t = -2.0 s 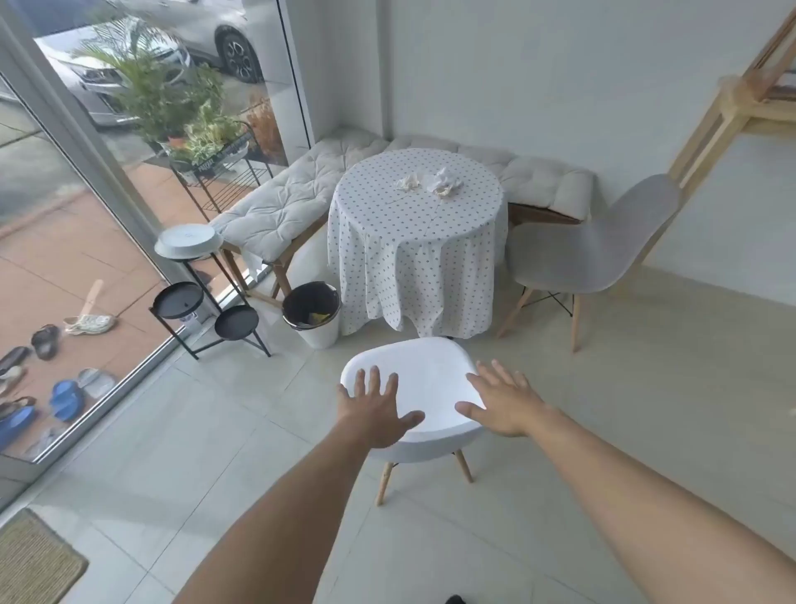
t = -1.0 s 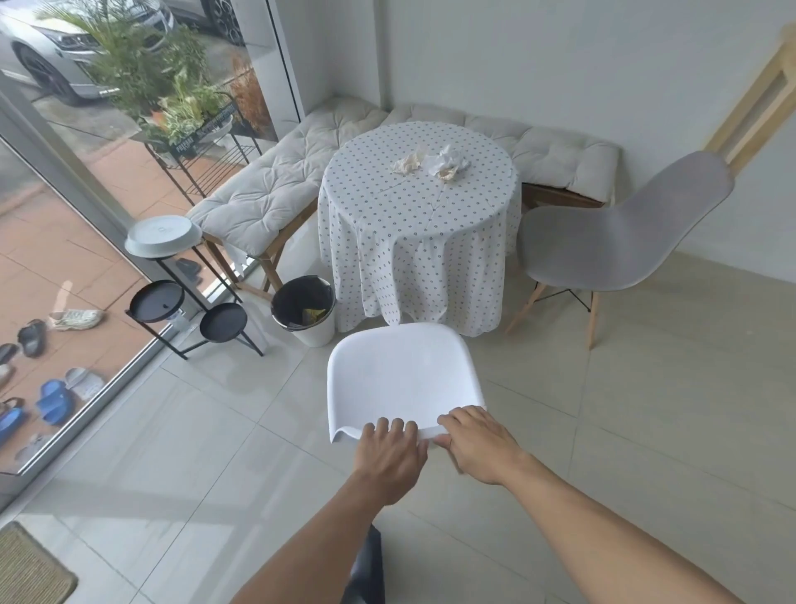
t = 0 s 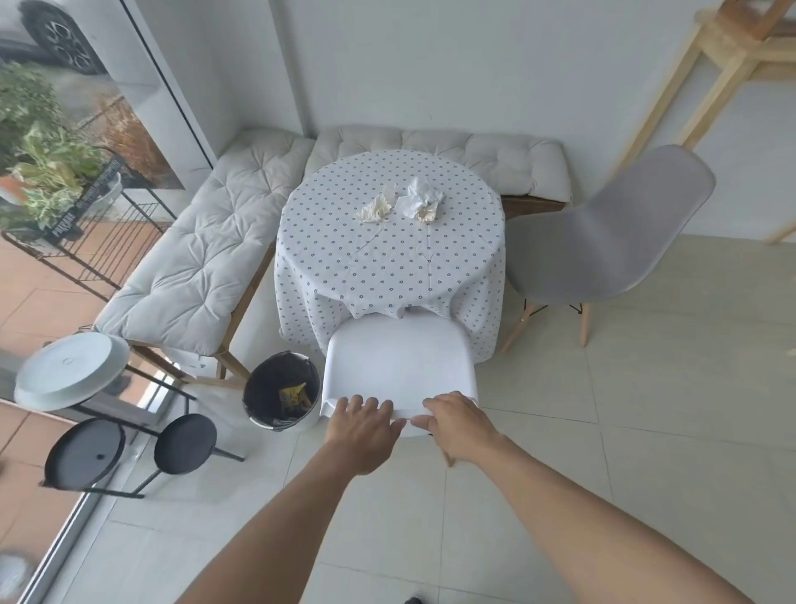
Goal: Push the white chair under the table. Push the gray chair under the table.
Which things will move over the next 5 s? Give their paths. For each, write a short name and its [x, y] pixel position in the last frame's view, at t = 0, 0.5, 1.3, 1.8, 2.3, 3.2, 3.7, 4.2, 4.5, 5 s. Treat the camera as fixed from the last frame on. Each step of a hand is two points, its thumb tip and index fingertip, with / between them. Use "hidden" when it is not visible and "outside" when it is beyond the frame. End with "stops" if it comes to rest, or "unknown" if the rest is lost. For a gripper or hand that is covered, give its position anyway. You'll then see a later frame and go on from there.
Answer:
white chair: [399, 367] [396, 349] [423, 364] stops
gray chair: [595, 247] [595, 247] [595, 247] [595, 247] [595, 247] [595, 247] [595, 247] [581, 235] [562, 234] [518, 236]
left hand: [399, 417]/[380, 414] [398, 385]/[382, 378] [490, 304]/[467, 276] [663, 228]/[624, 205] [654, 164]/[621, 153] [649, 154]/[613, 156] [704, 166]/[669, 181] [702, 159]/[687, 174] [679, 160]/[665, 175] [623, 166]/[614, 180]
right hand: [414, 415]/[439, 423] [413, 382]/[436, 392] [540, 307]/[552, 283] [712, 223]/[711, 204] [686, 158]/[677, 147] [653, 144]/[627, 144] [695, 160]/[671, 167] [693, 156]/[674, 164] [669, 157]/[653, 164] [615, 160]/[599, 167]

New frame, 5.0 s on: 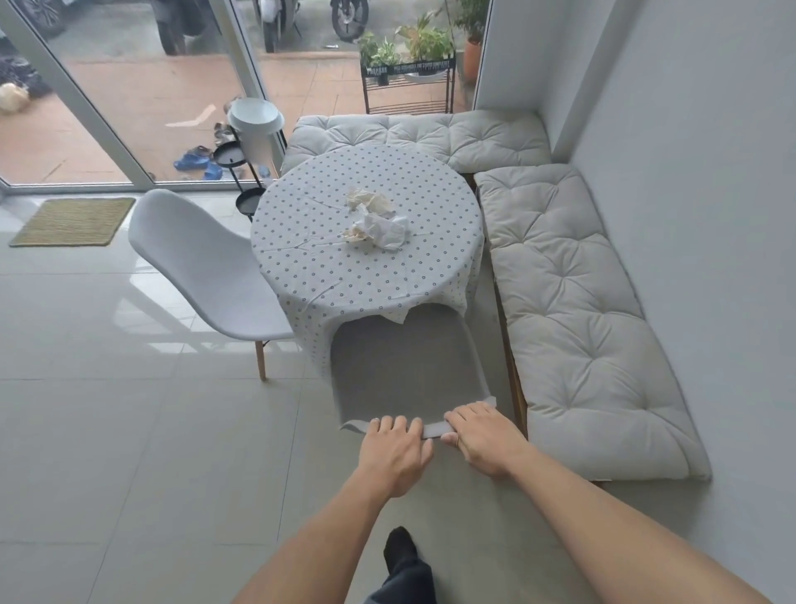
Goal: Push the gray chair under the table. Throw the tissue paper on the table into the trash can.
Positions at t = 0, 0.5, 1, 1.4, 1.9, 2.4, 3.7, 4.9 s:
crumpled beige tissue: [369, 201] [369, 201] [369, 201] [369, 201] [369, 201] [369, 201] [366, 198] [299, 181]
crumpled white tissue: [378, 230] [378, 230] [378, 230] [378, 230] [378, 230] [378, 230] [392, 223] [322, 183]
left hand: [426, 439]/[409, 432] [406, 417]/[397, 398] [357, 346]/[345, 320] [298, 283]/[297, 260] [310, 239]/[312, 217] [363, 232]/[368, 206] [370, 210]/[383, 190] [280, 172]/[281, 176]
right hand: [445, 432]/[452, 421] [430, 414]/[439, 392] [393, 346]/[403, 321] [340, 278]/[360, 260] [351, 232]/[372, 221] [376, 231]/[386, 213] [393, 233]/[409, 222] [318, 189]/[320, 191]

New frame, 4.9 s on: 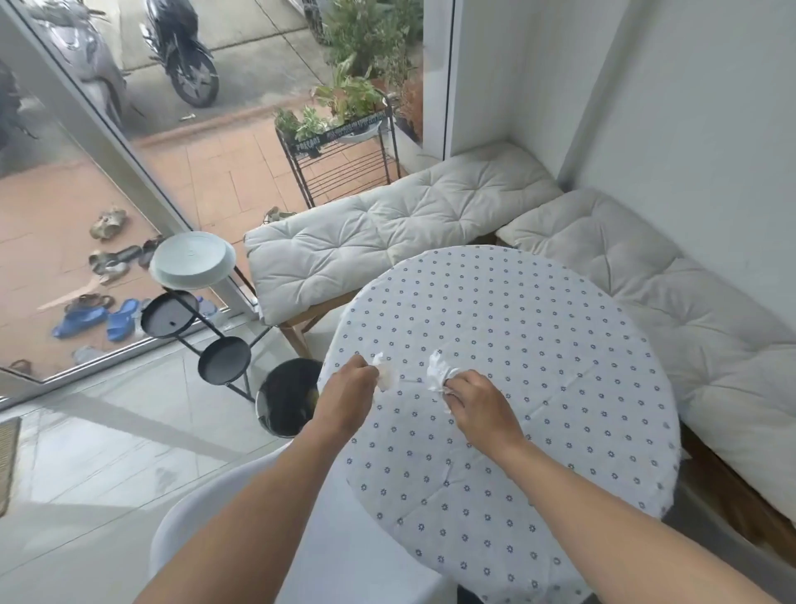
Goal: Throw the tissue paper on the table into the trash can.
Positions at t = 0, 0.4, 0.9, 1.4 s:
crumpled beige tissue: [383, 372] [219, 427] [152, 429] [257, 384]
crumpled white tissue: [440, 372] [297, 424] [209, 414] [275, 392]
left hand: [366, 382]/[367, 386] [179, 442]/[188, 448] [105, 446]/[100, 460] [234, 388]/[230, 391]
right hand: [451, 391]/[448, 386] [283, 444]/[283, 437] [207, 434]/[210, 434] [275, 398]/[278, 393]

